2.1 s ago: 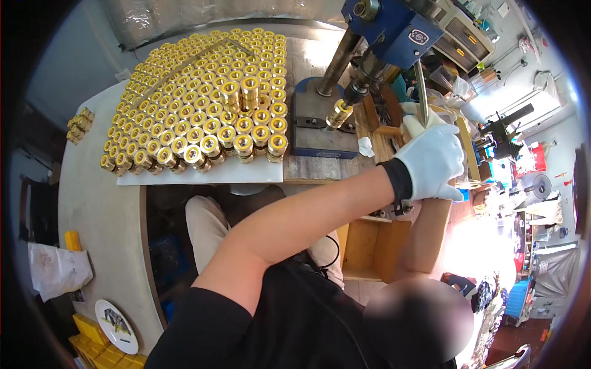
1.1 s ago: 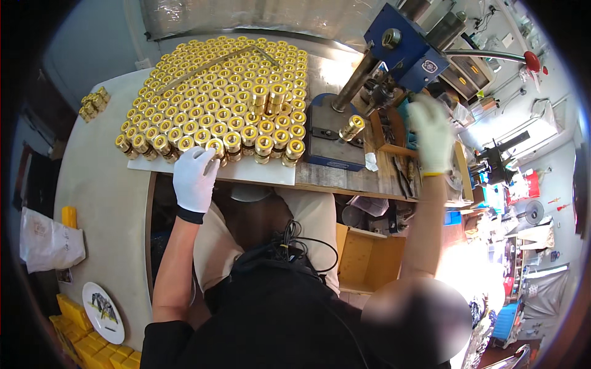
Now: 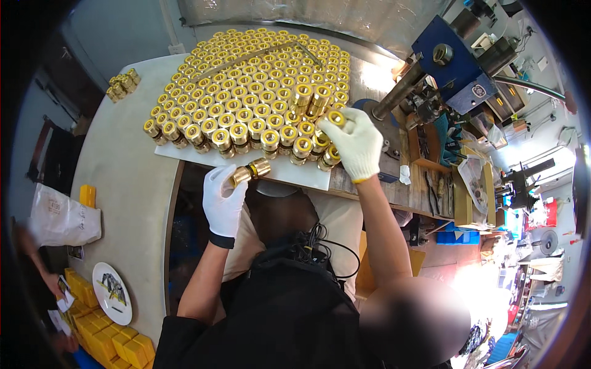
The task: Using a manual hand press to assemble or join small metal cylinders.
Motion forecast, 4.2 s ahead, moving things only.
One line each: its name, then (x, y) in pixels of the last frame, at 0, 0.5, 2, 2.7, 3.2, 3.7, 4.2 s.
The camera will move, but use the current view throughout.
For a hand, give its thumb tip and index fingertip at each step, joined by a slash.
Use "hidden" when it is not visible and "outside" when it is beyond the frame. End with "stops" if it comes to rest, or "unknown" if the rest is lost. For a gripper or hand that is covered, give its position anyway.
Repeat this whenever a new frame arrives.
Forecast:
steel press lever with red knob: (536, 88) (536, 88) hidden (467, 138) (484, 147) (538, 88) (538, 88)
brass cylindrical fitting: (330, 124) (315, 111) stops
brass cylindrical fitting: (250, 172) (304, 155) (393, 140) stops
left hand: (243, 184)/(232, 167) (299, 169)/(293, 147) (315, 228)/(320, 212) (477, 240)/(480, 212) (356, 246)/(365, 217) (278, 236)/(281, 221) (281, 235)/(284, 221)
right hand: (325, 123)/(343, 116) (380, 160)/(378, 159) unknown

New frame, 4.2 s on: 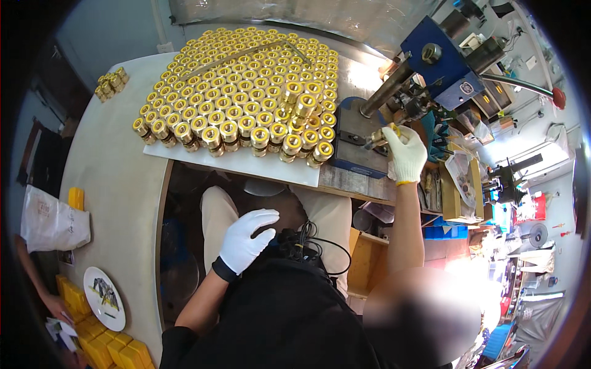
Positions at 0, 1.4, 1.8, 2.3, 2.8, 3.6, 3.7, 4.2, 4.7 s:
bunch of brass fittings: (301, 94) (316, 102) (206, 53) (121, 107) (129, 78) stops
brass cylindrical fitting: (143, 129) (143, 129) (143, 129) (143, 129) (143, 129) (143, 129) (143, 129) (144, 128) (139, 144)
left hand: (273, 232)/(275, 218) (335, 123)/(324, 103) (230, 61)/(213, 48) (130, 101)/(118, 100) (137, 74)/(127, 75) (144, 94)/(137, 86) (142, 92)/(135, 88) (146, 123)/(140, 115) (134, 148)/(129, 140)
right hand: (385, 131)/(396, 131) (357, 174)/(354, 175) (356, 178)/(355, 178) (361, 182)/(360, 182) (363, 186)/(362, 190) (362, 185)/(362, 186) (361, 182)/(361, 184) (357, 179)/(358, 180) (353, 177)/(354, 176)

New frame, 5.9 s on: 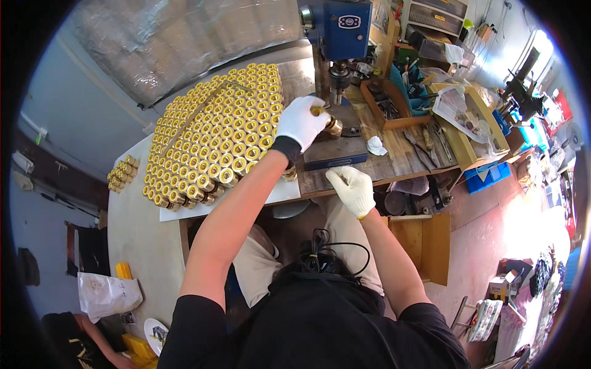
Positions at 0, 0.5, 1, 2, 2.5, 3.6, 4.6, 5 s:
steel press lever with red knob: hidden hidden outside (418, 48) (428, 52) (471, 90) (396, 58) (387, 67)
left hand: (326, 115)/(318, 104) (340, 165)/(333, 135) (262, 247)/(266, 242) (297, 268)/(293, 268) (307, 264)/(304, 265) (326, 273)/(326, 270) (497, 154)/(482, 120) (460, 149)/(447, 132)
right hand: (330, 174)/(331, 172) (343, 173)/(342, 175) unknown

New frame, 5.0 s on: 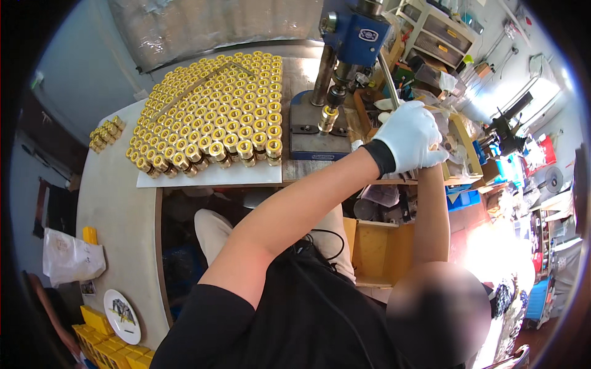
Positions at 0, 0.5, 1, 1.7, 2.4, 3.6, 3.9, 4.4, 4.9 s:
steel press lever with red knob: (390, 83) (435, 84) (460, 13) (460, 13) hidden (445, 15) (409, 96) (397, 91) (448, 75)
brass cylindrical fitting: (328, 119) (328, 119) (328, 119) (331, 128) hidden (265, 159) stops
brass cylindrical fitting: (274, 151) (274, 151) (278, 160) (258, 172) (295, 131) (330, 118) stops
left hand: (441, 162)/(432, 146) (288, 165)/(284, 153) (279, 172)/(275, 160) (250, 184)/(239, 170) (289, 136)/(282, 122) (282, 218)/(282, 202) (334, 207)/(341, 188) (440, 192)/(443, 162) (252, 165)/(249, 155)
right hand: (391, 112)/(395, 95) (466, 107)/(462, 97) (357, 106)/(366, 95) (326, 129)/(340, 122) (316, 175)/(319, 171) (500, 13)/(496, 13) (410, 135)/(418, 120) (393, 114)/(407, 105) (477, 106)/(485, 90)

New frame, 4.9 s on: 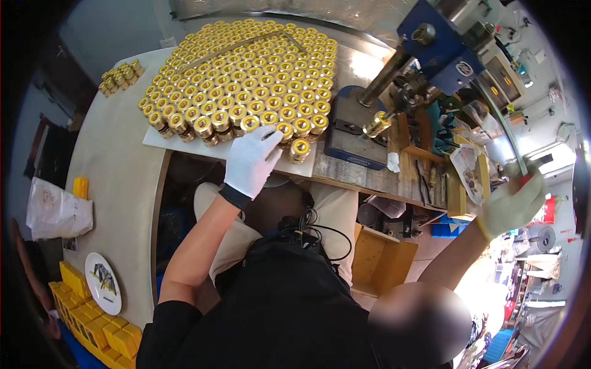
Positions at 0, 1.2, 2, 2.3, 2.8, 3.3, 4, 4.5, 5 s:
steel press lever with red knob: (503, 127) (521, 67) (521, 67) (520, 72) (517, 80) (515, 86) (457, 123) (473, 126) (523, 66)
brass cylindrical fitting: (377, 125) (379, 132) (320, 101) (293, 89) stops
brass cylindrical fitting: (283, 135) (263, 157) (315, 106) (363, 120) (376, 124) stops
left hand: (279, 152)/(278, 141) (256, 167)/(247, 150) (305, 110)/(298, 90) (365, 117)/(361, 103) (332, 176)/(336, 146) (306, 217)/(310, 203) (472, 231)/(472, 204) (332, 197)/(334, 174) (247, 142)/(242, 134)
right hand: (517, 164)/(530, 154) (373, 129)/(386, 123) (340, 147)/(342, 138) (372, 177)/(370, 173) (416, 165)/(417, 157) (553, 100)/(556, 94) (435, 144)/(447, 133) (482, 176)/(488, 164) (424, 116)/(429, 105)

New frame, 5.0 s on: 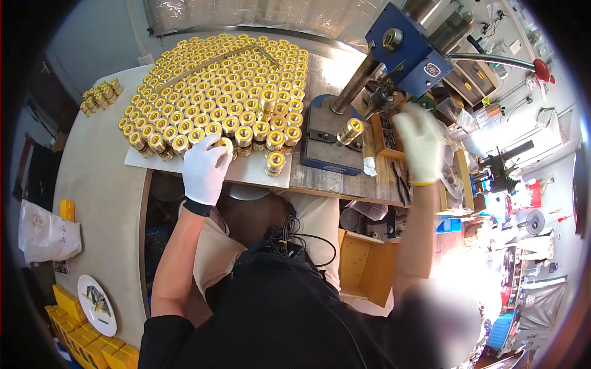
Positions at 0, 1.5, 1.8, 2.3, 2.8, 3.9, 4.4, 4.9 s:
steel press lever with red knob: (499, 60) (499, 60) (497, 62) (495, 65) (492, 68) (430, 123) (496, 57) (496, 57)
brass cylindrical fitting: (274, 164) (274, 164) (274, 164) (274, 164) (274, 164) (274, 164) (275, 159) (279, 124)
brass cylindrical fitting: (223, 149) (293, 148) (339, 129) (350, 131) stops
left hand: (228, 157)/(222, 150) (281, 156)/(274, 136) (343, 128)/(340, 115) (334, 168)/(331, 140) (301, 217)/(304, 200) (410, 239)/(426, 209) (284, 164)/(273, 153) (284, 132)/(281, 114)
right hand: (400, 119)/(405, 108) (321, 160)/(323, 152) (328, 183)/(328, 180) (362, 174)/(363, 167) (536, 83)/(529, 83) (428, 151)/(433, 134) (505, 89)/(502, 77) (350, 136)/(363, 124)

